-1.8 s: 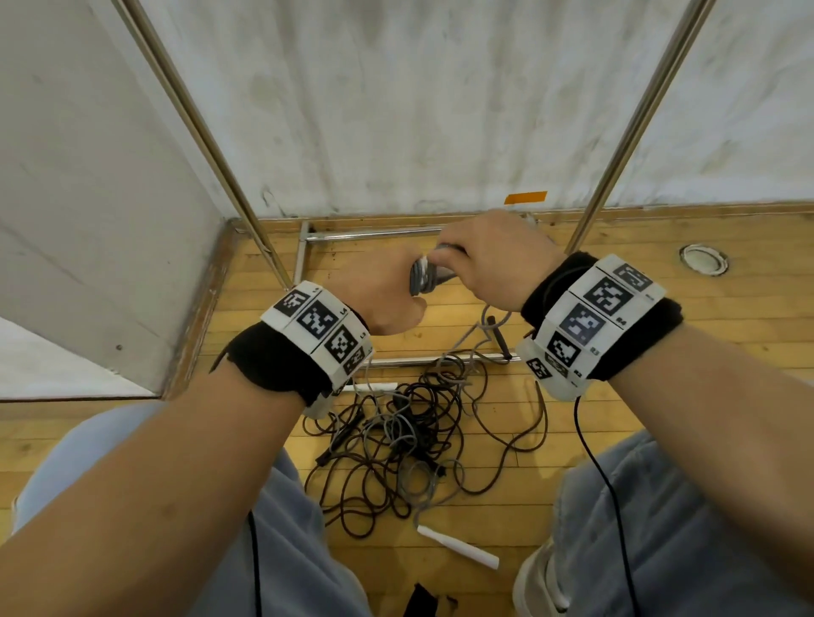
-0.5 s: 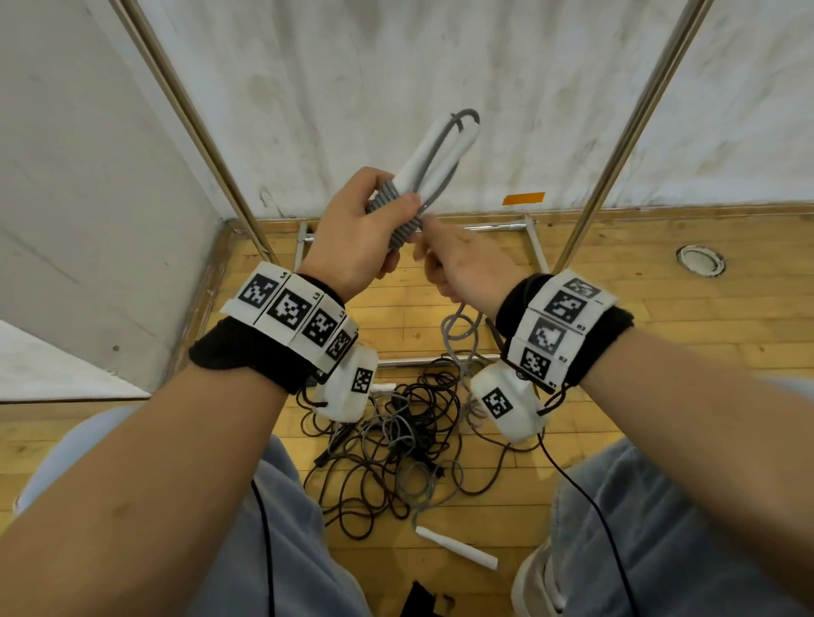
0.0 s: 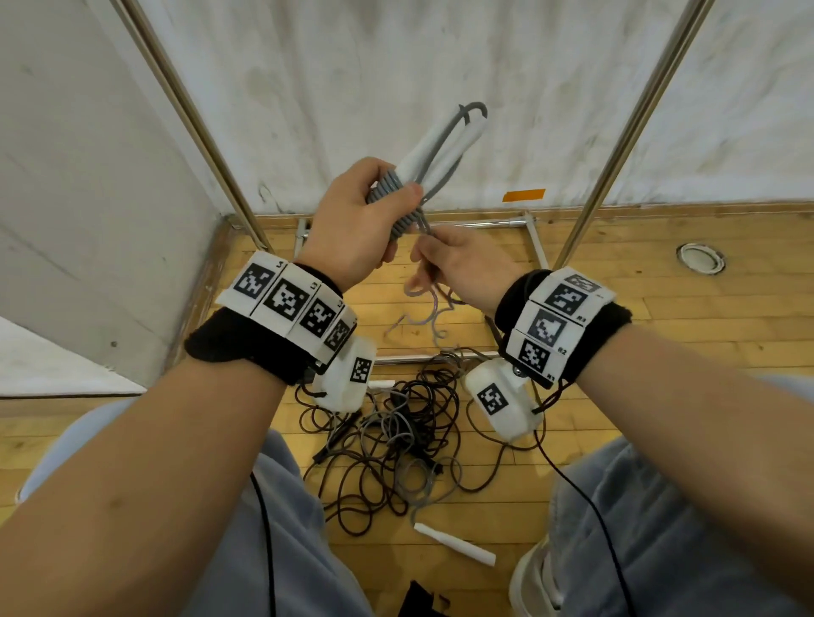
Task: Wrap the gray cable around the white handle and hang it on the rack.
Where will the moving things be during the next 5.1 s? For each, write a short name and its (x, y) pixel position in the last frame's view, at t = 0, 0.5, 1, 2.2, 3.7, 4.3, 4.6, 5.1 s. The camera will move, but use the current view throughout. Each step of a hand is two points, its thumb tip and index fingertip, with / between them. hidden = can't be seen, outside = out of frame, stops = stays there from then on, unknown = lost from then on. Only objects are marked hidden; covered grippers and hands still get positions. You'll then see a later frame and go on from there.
gray jump rope with white handles: (415, 182) (385, 226) (435, 279) (409, 184) (398, 245) (412, 258) (414, 273) (438, 235)
left hand: (414, 184)/(401, 193) (390, 239)/(373, 220) (459, 306)/(421, 295) (418, 187)/(417, 190) (400, 264)/(384, 242) (421, 267)/(399, 262) (416, 278)/(398, 287) (452, 253)/(445, 253)
right hand: (418, 238)/(412, 263) (417, 256)/(439, 276) (428, 234)/(436, 242) (423, 217)/(413, 233) (427, 262)/(444, 287) (430, 246)/(437, 243) (430, 244)/(443, 251) (446, 194)/(470, 236)

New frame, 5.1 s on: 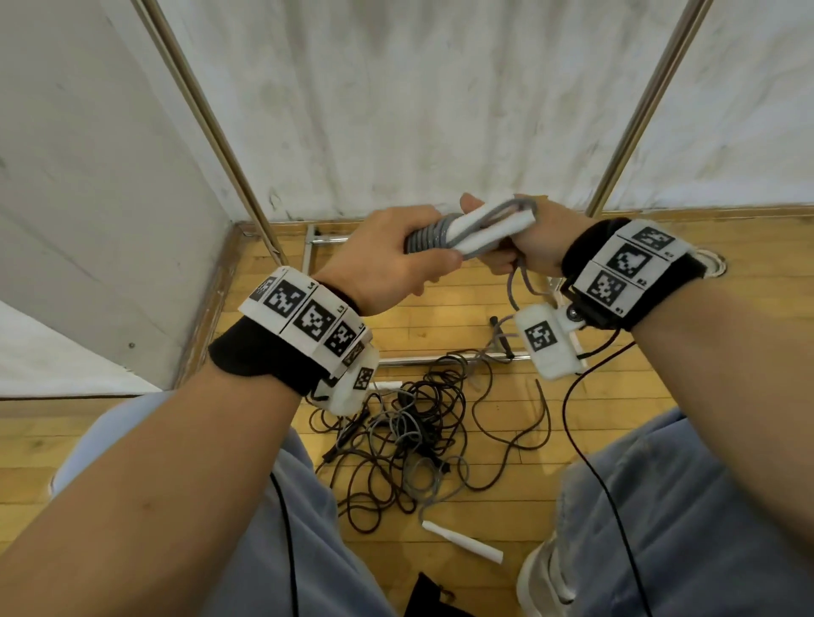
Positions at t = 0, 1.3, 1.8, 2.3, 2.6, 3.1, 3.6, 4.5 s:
gray jump rope with white handles: (448, 234) (402, 194) (429, 258) (461, 278) (461, 238) (410, 187) (402, 193) (432, 270)
left hand: (461, 250)/(454, 251) (415, 199)/(403, 185) (433, 273)/(428, 258) (477, 288)/(457, 289) (481, 251)/(468, 249) (421, 179)/(415, 182) (416, 193)/(404, 188) (440, 284)/(440, 260)
right hand: (454, 197)/(477, 236) (434, 226)/(462, 262) (451, 238)/(453, 248) (448, 224)/(481, 235) (469, 212)/(476, 229) (431, 222)/(431, 256) (444, 216)/(443, 246) (441, 236)/(445, 250)

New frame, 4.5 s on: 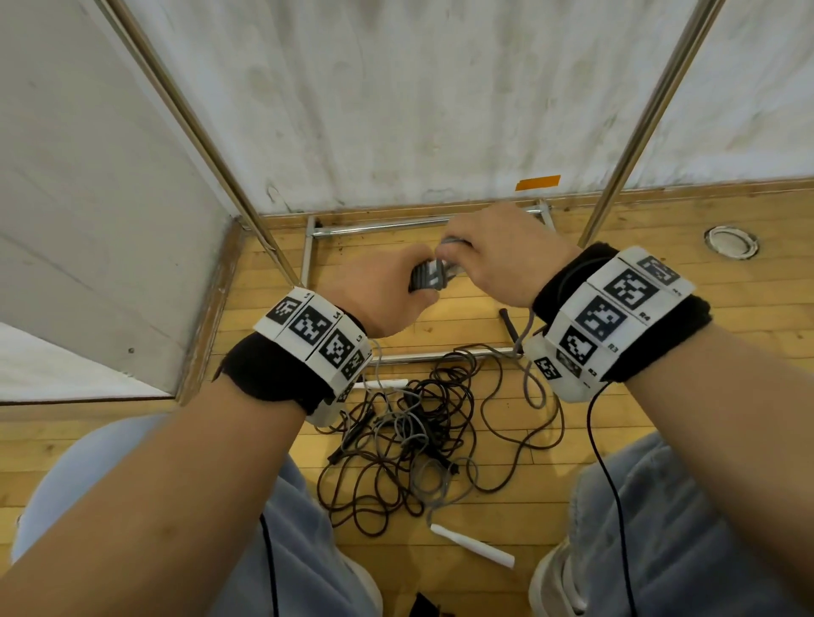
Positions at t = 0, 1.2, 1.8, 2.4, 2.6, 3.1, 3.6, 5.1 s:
gray jump rope with white handles: (429, 274) (411, 200) (416, 198) (391, 193) (392, 196) (396, 247) (442, 285) (392, 193)
left hand: (438, 288)/(438, 261) (430, 195)/(413, 208) (429, 185)/(424, 182) (409, 185)/(405, 171) (410, 190)/(404, 173) (404, 249)/(391, 236) (458, 300)/(452, 285) (418, 192)/(404, 178)
right hand: (436, 237)/(442, 251) (432, 215)/(428, 247) (446, 210)/(449, 223) (433, 217)/(420, 242) (423, 232)/(428, 257) (428, 247)/(456, 269) (444, 225)/(460, 252) (430, 203)/(432, 231)

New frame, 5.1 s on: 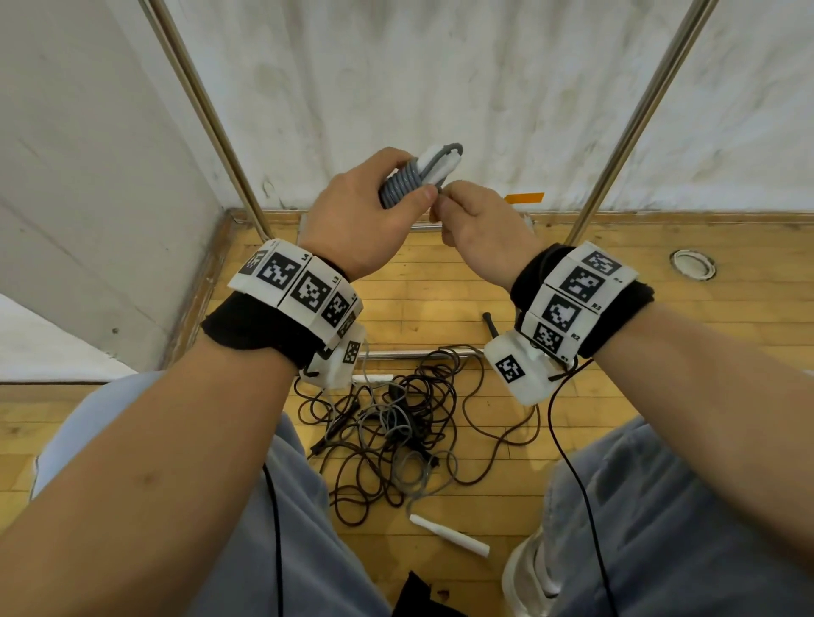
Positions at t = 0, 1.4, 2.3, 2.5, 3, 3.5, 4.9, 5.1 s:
gray jump rope with white handles: (404, 182) (449, 247) (413, 198) (408, 207) (447, 266) (456, 251) (418, 241) (419, 236)
left hand: (429, 181)/(415, 170) (479, 256)/(456, 261) (446, 201)/(418, 198) (434, 209)/(411, 190) (465, 280)/(464, 270) (495, 263)/(478, 268) (430, 186)/(436, 178) (428, 170)/(436, 186)
right hand: (438, 194)/(437, 219) (453, 200)/(479, 226) (452, 216)/(446, 237) (440, 225)/(448, 249) (444, 234)/(450, 242) (460, 193)/(481, 210) (459, 192)/(444, 217) (440, 205)/(433, 208)

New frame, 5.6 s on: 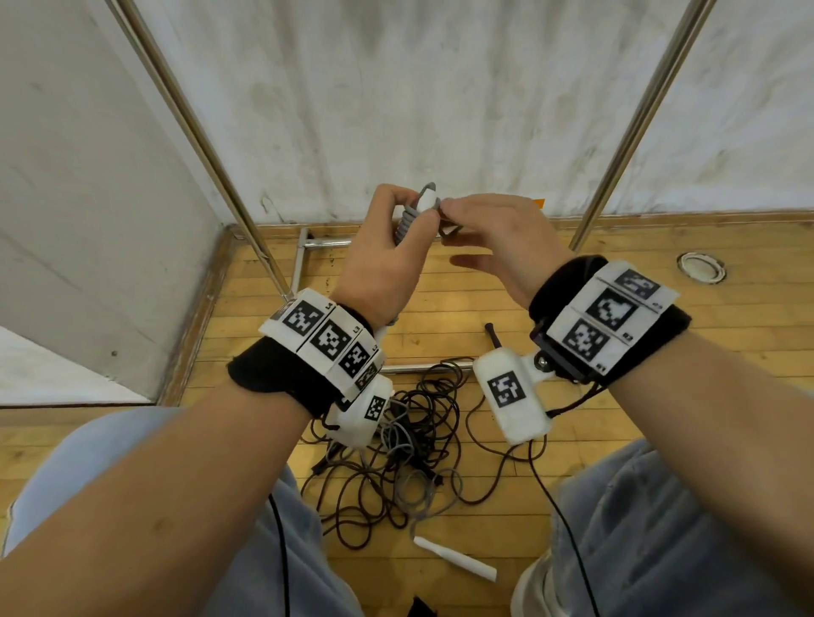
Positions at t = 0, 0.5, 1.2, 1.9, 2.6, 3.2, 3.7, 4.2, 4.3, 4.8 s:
gray jump rope with white handles: (407, 229) (411, 236) (421, 237) (419, 240) (406, 270) (408, 273) (418, 275) (410, 267) (415, 271) (402, 265)
left hand: (439, 207)/(429, 209) (442, 216)/(429, 213) (442, 226)/(442, 221) (446, 227)/(439, 233) (423, 209)/(412, 218) (417, 202)/(416, 221) (427, 198)/(451, 235) (423, 190)/(440, 225) (431, 196)/(444, 229) (416, 186)/(439, 225)
right hand: (439, 206)/(429, 217) (437, 229)/(428, 234) (442, 233)/(434, 243) (447, 230)/(444, 254) (444, 220)/(437, 210) (436, 223)/(431, 210) (437, 187)/(448, 187) (437, 200)/(440, 171) (439, 194)/(444, 181) (432, 220)/(427, 187)

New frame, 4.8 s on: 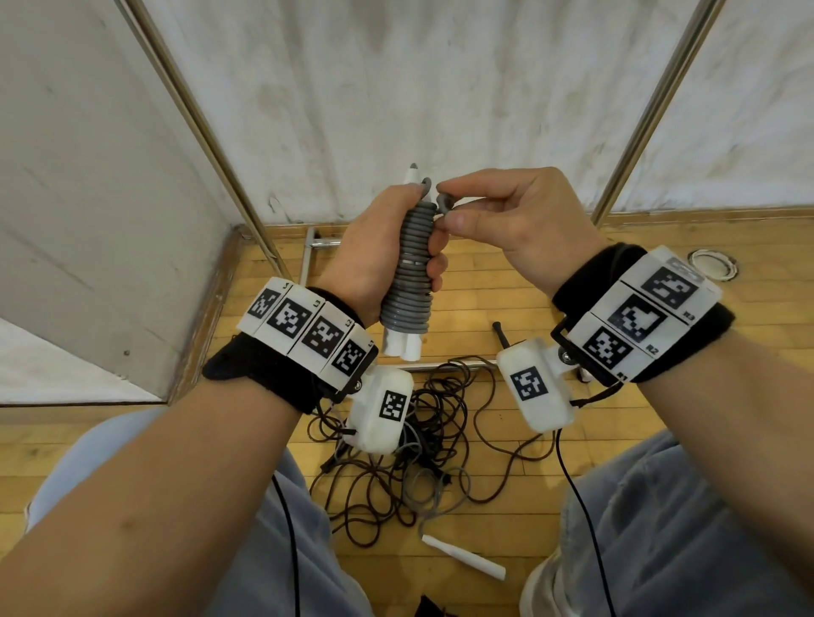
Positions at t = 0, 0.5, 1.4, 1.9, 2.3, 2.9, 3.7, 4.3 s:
gray jump rope with white handles: (412, 265) (420, 273) (419, 280) (423, 281) (424, 278) (427, 285) (422, 278) (423, 287)
left hand: (426, 186)/(448, 225) (437, 197)/(457, 232) (436, 205)/(462, 242) (440, 207)/(459, 245) (438, 202)/(465, 244) (447, 217)/(464, 245) (440, 207)/(458, 238) (451, 220)/(461, 245)
right hand: (442, 220)/(437, 187) (441, 206)/(454, 203) (443, 215)/(448, 210) (448, 213)/(437, 212) (448, 212)/(445, 208) (455, 220)/(449, 218) (454, 205)/(448, 220) (456, 228)/(453, 225)

